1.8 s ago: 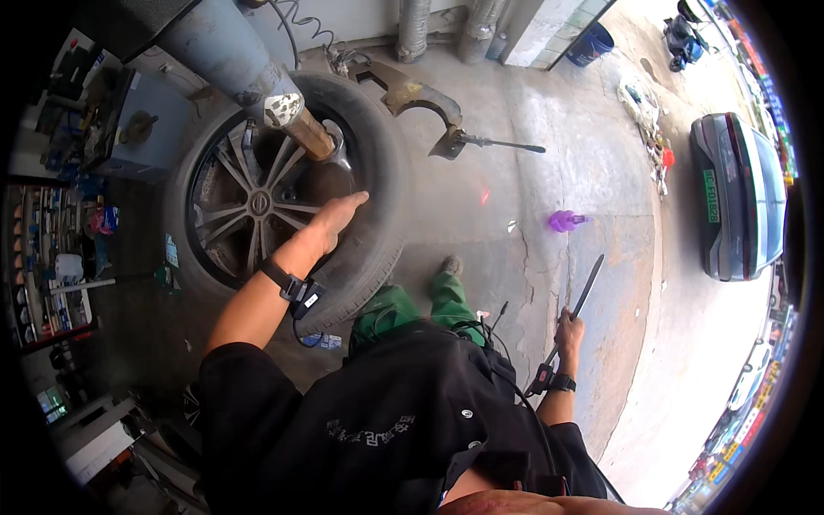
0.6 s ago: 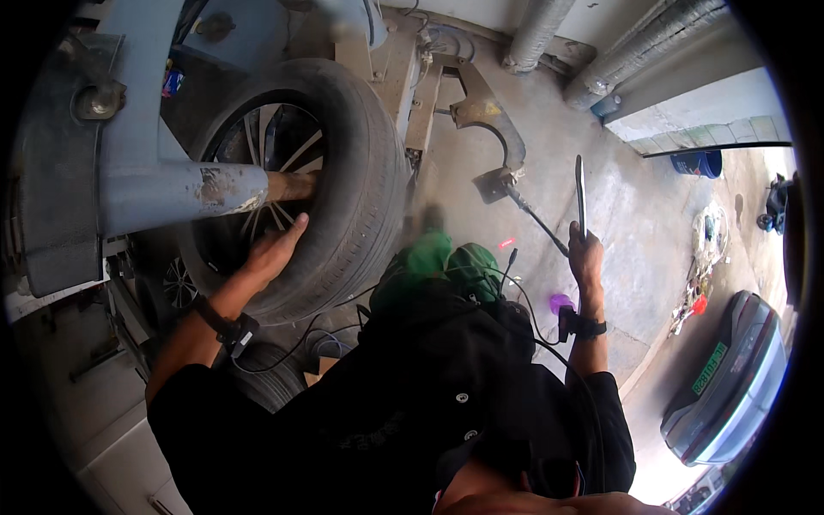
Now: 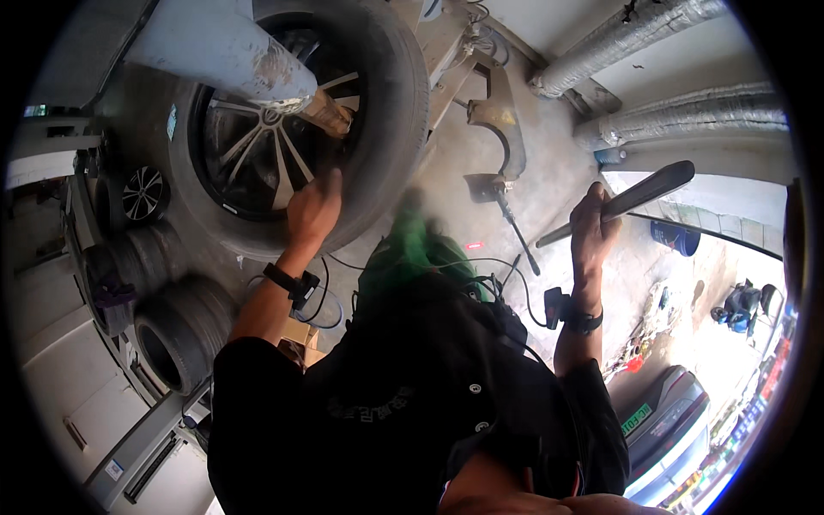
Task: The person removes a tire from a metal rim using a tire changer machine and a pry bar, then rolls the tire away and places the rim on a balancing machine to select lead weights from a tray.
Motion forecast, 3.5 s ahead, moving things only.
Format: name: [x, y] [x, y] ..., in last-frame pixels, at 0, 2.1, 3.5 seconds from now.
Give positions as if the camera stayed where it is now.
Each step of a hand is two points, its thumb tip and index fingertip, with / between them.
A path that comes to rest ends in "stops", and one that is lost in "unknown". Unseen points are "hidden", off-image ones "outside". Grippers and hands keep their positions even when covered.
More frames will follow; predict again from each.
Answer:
black rubber tire: [299, 126] [286, 152] [295, 159]
steel pry bar: [615, 206] [228, 120] [184, 177]
left hand: [340, 175]/[335, 187] [343, 200]/[334, 218] [344, 200]/[338, 217]
right hand: [600, 184]/[588, 210] [199, 107]/[223, 113] [129, 134]/[165, 141]

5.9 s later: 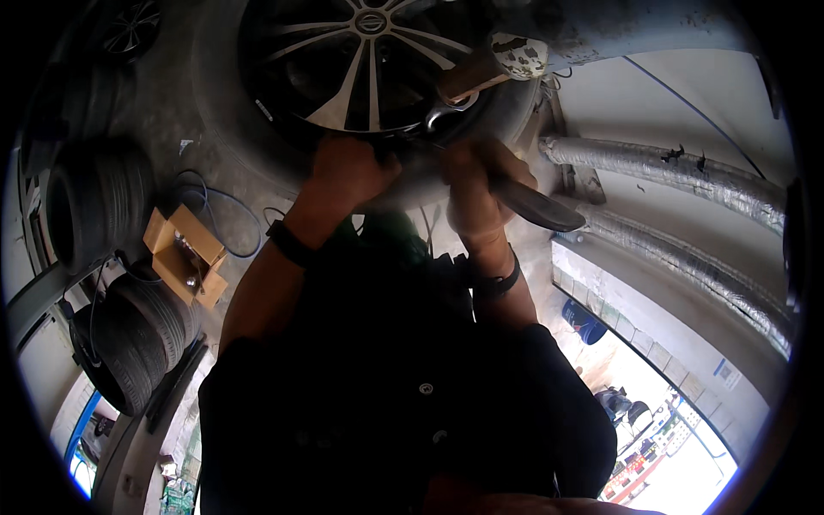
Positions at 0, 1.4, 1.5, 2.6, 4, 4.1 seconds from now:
black rubber tire: [367, 77] [371, 56] [384, 54] [364, 51] stops
steel pry bar: [502, 187] [430, 8] outside [400, 11] [450, 64] [443, 66]
left hand: [395, 161]/[364, 162] [432, 121]/[432, 98] [458, 97]/[459, 72] [454, 63]/[439, 61] outside outside
right hand: [457, 150]/[452, 158] outside outside [506, 158]/[499, 158] [621, 23]/[606, 69] [626, 37]/[599, 74]

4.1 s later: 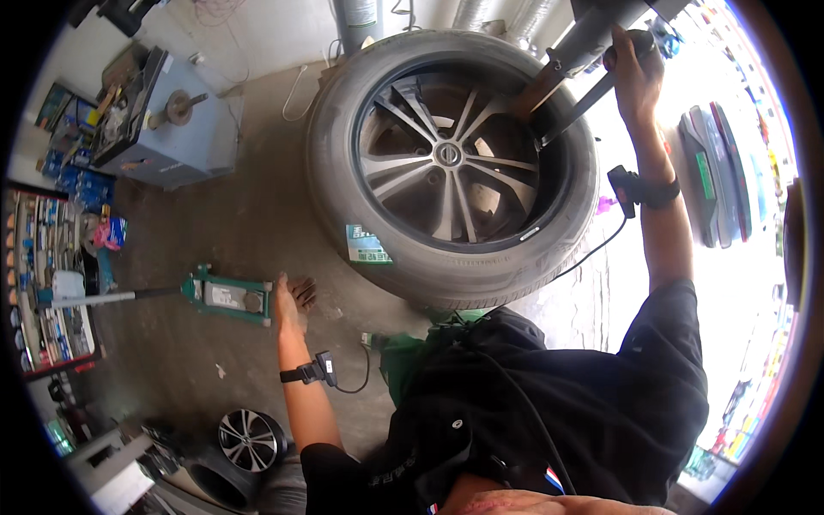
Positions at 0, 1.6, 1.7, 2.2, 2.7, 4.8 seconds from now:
black rubber tire: [451, 167] [454, 179] [451, 169] [451, 166] [453, 169] [420, 168]
steel pry bar: [590, 100] [595, 123] [586, 106] [572, 94] [501, 95] [431, 169]
left hand: [281, 273]/[304, 276] [331, 142]/[343, 156] [333, 139]/[345, 153] [352, 112]/[363, 126] [359, 78]/[369, 90] [379, 196]/[400, 166]
right hand: [616, 30]/[612, 43] [654, 86]/[639, 94] [660, 79]/[644, 90] [652, 69]/[640, 79] [492, 81]/[483, 101] [382, 191]/[394, 167]

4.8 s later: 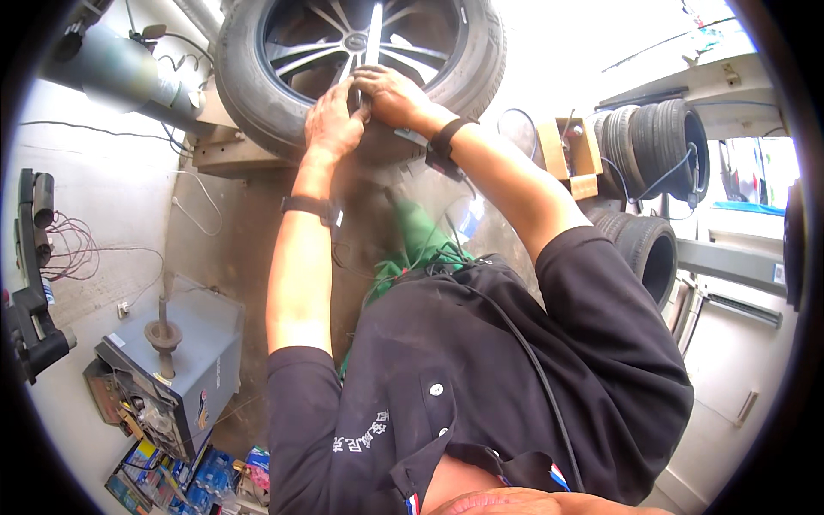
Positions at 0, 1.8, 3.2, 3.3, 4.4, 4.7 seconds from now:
black rubber tire: [360, 64] [357, 51] [353, 51] [353, 51] [353, 51] [337, 50]
steel pry bar: [371, 51] [347, 63] [310, 102] [303, 100] [222, 219] [186, 324]
left hand: [368, 107]/[349, 80] [291, 118]/[277, 101] [256, 121]/[228, 148] [251, 107]/[217, 132] [293, 230]/[302, 245] [237, 324]/[261, 336]
right hand: [364, 103]/[349, 82] [381, 107]/[367, 88] [514, 117]/[507, 107] [514, 118]/[507, 107] [282, 227]/[262, 196] [296, 87]/[320, 60]

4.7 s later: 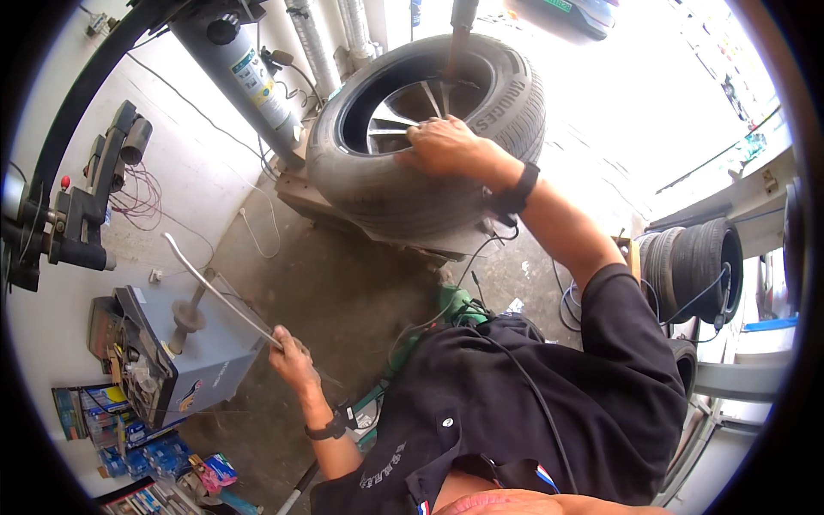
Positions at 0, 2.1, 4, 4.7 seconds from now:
steel pry bar: [234, 306] [443, 134] [459, 69] [449, 73]
tire changer swing arm with mounting head: [463, 15] [463, 15] outside outside
left hand: [279, 327]/[295, 345] [422, 143]/[423, 134] [448, 73]/[448, 70] [442, 78]/[439, 74]
right hand: [396, 161]/[417, 144] [517, 166]/[521, 154] [462, 32]/[426, 20] [437, 0]/outside

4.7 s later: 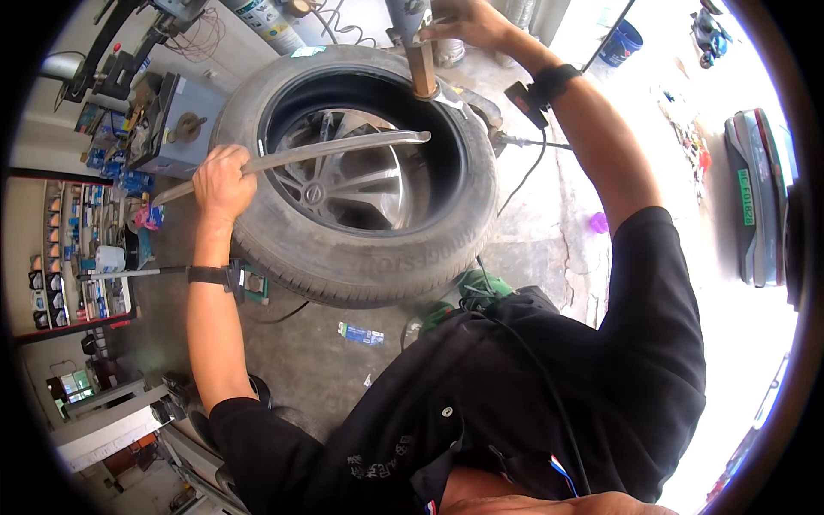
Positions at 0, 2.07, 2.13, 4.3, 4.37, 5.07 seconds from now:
black rubber tire: [354, 174] [371, 159] [373, 156] [630, 316] [636, 303] [660, 160]
steel pry bar: [294, 156] [268, 265] [266, 261] [564, 171] [573, 167] [577, 295]
tire changer swing arm with mounting head: [409, 19] hidden hidden outside stops
left hand: [245, 167]/[243, 163] [259, 253]/[278, 252] [258, 249]/[276, 253] [563, 188]/[551, 194] [572, 188]/[559, 195] [590, 323]/[579, 337]
right hand: [433, 34]/[432, 18] [326, 207]/[341, 218] [306, 201]/[323, 213] [689, 306]/[670, 314] [695, 286]/[677, 297] [696, 211]/[691, 208]

